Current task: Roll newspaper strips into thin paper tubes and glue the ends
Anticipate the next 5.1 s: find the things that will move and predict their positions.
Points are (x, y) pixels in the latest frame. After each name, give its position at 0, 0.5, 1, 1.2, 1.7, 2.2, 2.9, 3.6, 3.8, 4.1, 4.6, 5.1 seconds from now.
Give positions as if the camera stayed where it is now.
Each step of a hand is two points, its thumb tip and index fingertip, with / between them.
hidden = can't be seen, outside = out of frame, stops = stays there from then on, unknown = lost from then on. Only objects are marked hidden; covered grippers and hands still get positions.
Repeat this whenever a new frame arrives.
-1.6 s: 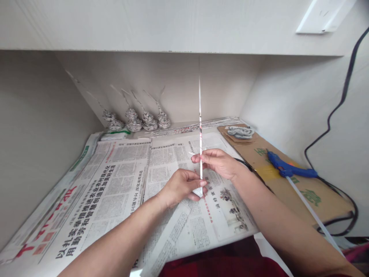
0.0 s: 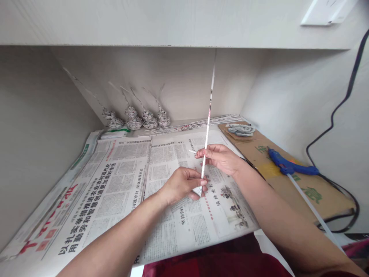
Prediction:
thin rolled newspaper tube: (208, 125) (208, 124) (210, 124) (209, 124) (213, 122) (223, 119) (241, 144) (209, 143) (193, 164) (187, 196) (185, 203) (187, 199)
left hand: (209, 182)/(209, 183) (208, 181)/(209, 182) (208, 181)/(208, 181) (207, 181)/(208, 179) (207, 184)/(208, 181) (195, 172)/(195, 168) (165, 147)/(163, 145) (112, 135)/(117, 135) (112, 136)/(117, 137) (113, 133)/(115, 137) (114, 132)/(118, 136) (120, 134)/(121, 138)
right hand: (203, 151)/(200, 153) (205, 150)/(199, 152) (203, 154)/(202, 156) (204, 152)/(199, 156) (205, 148)/(203, 154) (207, 145)/(205, 149) (200, 148)/(197, 148) (165, 193)/(151, 185) (194, 171)/(192, 164) (189, 195)/(192, 211) (183, 195)/(187, 211) (181, 194)/(186, 206)

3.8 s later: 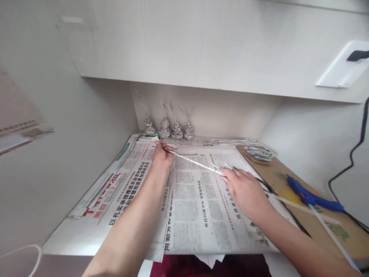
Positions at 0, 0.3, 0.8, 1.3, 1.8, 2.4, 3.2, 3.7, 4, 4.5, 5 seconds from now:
thin rolled newspaper tube: (222, 174) (217, 199) (216, 205) (216, 202) (218, 200) (217, 198) (217, 192) (220, 210) (218, 197) (222, 209) (224, 207)
left hand: (157, 140)/(162, 141) (160, 138)/(163, 141) (161, 138)/(165, 141) (164, 140)/(166, 143) (166, 142)/(169, 144) (169, 143)/(172, 146) (171, 144)/(174, 147) (175, 145)/(177, 148) (176, 146)/(179, 149) (178, 145)/(182, 149) (182, 146)/(185, 149)
right hand: (224, 179)/(220, 174) (221, 198)/(221, 213) (215, 197)/(217, 212) (212, 197)/(215, 209) (213, 204)/(219, 209) (211, 199)/(218, 206) (213, 194)/(214, 198) (214, 195)/(214, 212) (207, 188)/(210, 196) (212, 187)/(207, 200) (206, 182)/(205, 192)

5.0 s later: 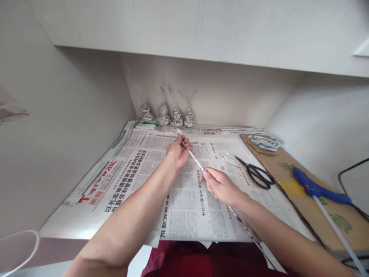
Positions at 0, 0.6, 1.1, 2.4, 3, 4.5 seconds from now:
left hand: (181, 134)/(183, 137) (185, 134)/(188, 139) (192, 138)/(195, 142) (195, 137)/(197, 143) (193, 137)/(196, 143) (195, 139)/(198, 144)
right hand: (205, 172)/(203, 182) (207, 167)/(206, 178) (207, 162)/(204, 172) (209, 164)/(209, 176) (210, 167)/(209, 179) (206, 159)/(205, 168)

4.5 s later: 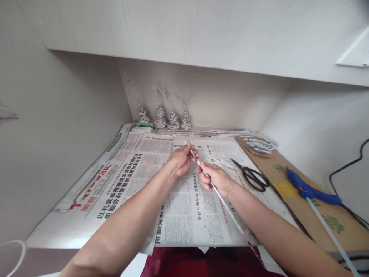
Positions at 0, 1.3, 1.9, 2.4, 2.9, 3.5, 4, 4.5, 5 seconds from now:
thin rolled newspaper tube: (223, 200) (225, 198) (224, 200) (229, 198) (229, 207) (237, 221) (236, 218) (233, 219) (229, 213)
left hand: (191, 142)/(194, 147) (191, 142)/(195, 149) (189, 142)/(194, 147) (185, 141)/(190, 145) (185, 142)/(190, 145) (184, 142)/(188, 146) (182, 141)/(186, 145) (181, 141)/(185, 145) (184, 143)/(188, 147)
right hand: (202, 162)/(201, 171) (211, 171)/(206, 183) (211, 176)/(206, 184) (211, 183)/(213, 186) (219, 186)/(215, 197) (224, 193)/(214, 207) (219, 200)/(219, 206) (219, 196)/(216, 207) (215, 189)/(210, 198)

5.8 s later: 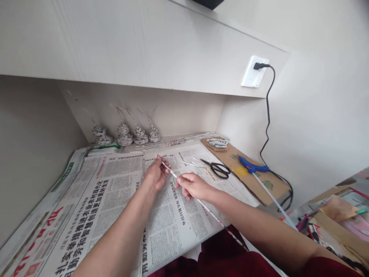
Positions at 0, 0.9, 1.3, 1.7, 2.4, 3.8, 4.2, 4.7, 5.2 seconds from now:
right hand: (177, 179)/(177, 189) (173, 172)/(173, 182) (171, 173)/(170, 181) (174, 174)/(173, 185) (179, 178)/(175, 189) (184, 184)/(183, 195) (183, 187)/(184, 189) (184, 184)/(180, 194) (179, 185)/(181, 194)

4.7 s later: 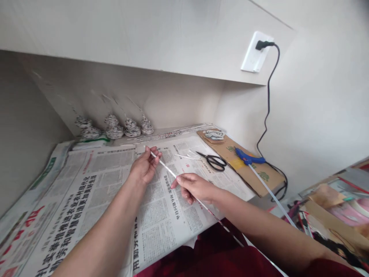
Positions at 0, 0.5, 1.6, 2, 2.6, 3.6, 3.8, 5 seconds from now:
thin rolled newspaper tube: (196, 199) (194, 197) (194, 193) (194, 194) (194, 190) (192, 195) (195, 193) (194, 191)

